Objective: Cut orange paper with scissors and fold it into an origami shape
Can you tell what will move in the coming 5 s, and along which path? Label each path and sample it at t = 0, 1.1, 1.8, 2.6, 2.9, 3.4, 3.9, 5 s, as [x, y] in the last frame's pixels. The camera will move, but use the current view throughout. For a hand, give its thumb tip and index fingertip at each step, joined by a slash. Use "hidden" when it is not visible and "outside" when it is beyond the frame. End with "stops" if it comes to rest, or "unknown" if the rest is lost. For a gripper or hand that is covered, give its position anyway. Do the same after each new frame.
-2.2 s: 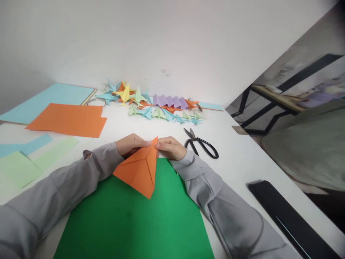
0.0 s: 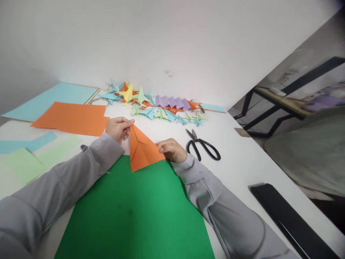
folded orange paper: [143, 151] [151, 171] [150, 171] [150, 158] [151, 156] [150, 163] [147, 172] [152, 179]
left hand: [136, 121]/[130, 126] [149, 130]/[149, 139] [152, 135]/[149, 140] [152, 147]/[151, 143] [153, 147]/[150, 143] [154, 150]/[148, 148] [158, 155]/[143, 156] [156, 150]/[149, 155]

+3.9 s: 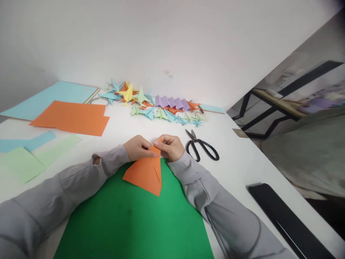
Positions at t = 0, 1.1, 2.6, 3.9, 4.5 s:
folded orange paper: [147, 172] [151, 179] [150, 176] [163, 151] [156, 173]
left hand: [158, 154]/[143, 156] [156, 150]/[148, 155] [155, 144]/[154, 149] [146, 144]/[142, 146] [163, 148]/[152, 147]
right hand: [152, 143]/[156, 147] [151, 144]/[157, 148] [153, 140]/[159, 144] [174, 123]/[176, 133] [159, 129]/[155, 142]

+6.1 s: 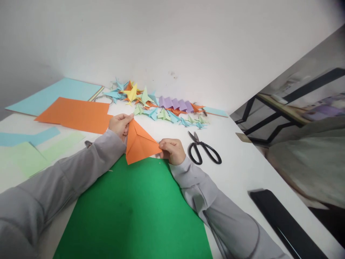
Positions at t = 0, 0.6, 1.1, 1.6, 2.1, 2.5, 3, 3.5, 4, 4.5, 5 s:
folded orange paper: [140, 144] [156, 142] [150, 141] [147, 137] [148, 137] [148, 137] [147, 137] [148, 139] [150, 141] stops
left hand: [134, 114]/[129, 121] [155, 130]/[151, 128] unknown
right hand: [160, 146]/[159, 150] [161, 134]/[161, 135] [158, 147]/[151, 146] [153, 148]/[153, 147] [154, 139]/[156, 145] [152, 138]/[156, 144] [152, 139]/[157, 145] [152, 141]/[158, 147] [153, 143]/[158, 149] [154, 143]/[159, 147] [154, 143]/[158, 145]

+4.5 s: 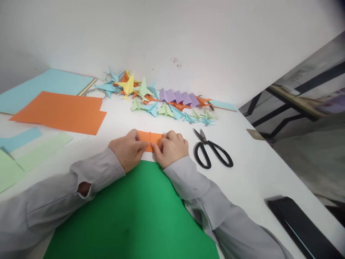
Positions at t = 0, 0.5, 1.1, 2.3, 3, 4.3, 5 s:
left hand: [146, 145]/[146, 147] [146, 146]/[145, 148] [146, 147]/[145, 148] [147, 153]/[150, 144] [147, 153]/[149, 142] [143, 163]/[147, 152] [147, 165]/[147, 154]
right hand: [153, 144]/[159, 148] [153, 144]/[159, 145] [153, 143]/[158, 145] [161, 149]/[161, 147] [155, 151]/[149, 149] [155, 152]/[149, 150] [150, 153]/[147, 151]

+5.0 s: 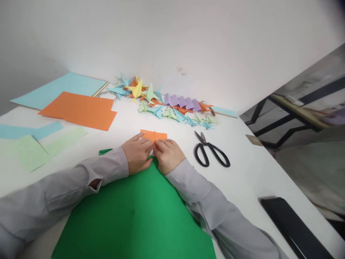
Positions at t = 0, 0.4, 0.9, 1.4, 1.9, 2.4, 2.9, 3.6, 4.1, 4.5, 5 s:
folded orange paper: [154, 139] [152, 138] [150, 138] [157, 142] [157, 147] [153, 137] [152, 140] [152, 140] [151, 141] stops
left hand: [152, 159]/[152, 150] [150, 146]/[149, 146] [148, 142]/[152, 139] [150, 138]/[148, 137] [154, 137]/[148, 144] [148, 127]/[143, 137] [155, 138]/[151, 137] [153, 136]/[151, 139] [155, 141]/[154, 139] stops
right hand: [155, 149]/[152, 148] [158, 150]/[152, 141] [152, 142]/[150, 139] [154, 142]/[153, 133] [154, 147]/[151, 137] [157, 141]/[161, 145] [158, 141]/[159, 143] [158, 141]/[157, 144] [157, 141]/[158, 145] stops

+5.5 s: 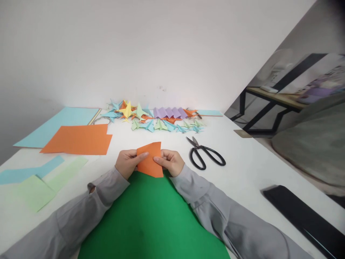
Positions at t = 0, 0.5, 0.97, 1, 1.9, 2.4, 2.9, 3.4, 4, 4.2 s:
left hand: [149, 154]/[147, 160] [145, 150]/[141, 158] [145, 151]/[139, 156] [144, 150]/[139, 156] [136, 144]/[137, 154] [141, 146]/[136, 159] [143, 148]/[140, 157] [144, 148]/[140, 158] [146, 151]/[143, 161] [146, 151]/[142, 163]

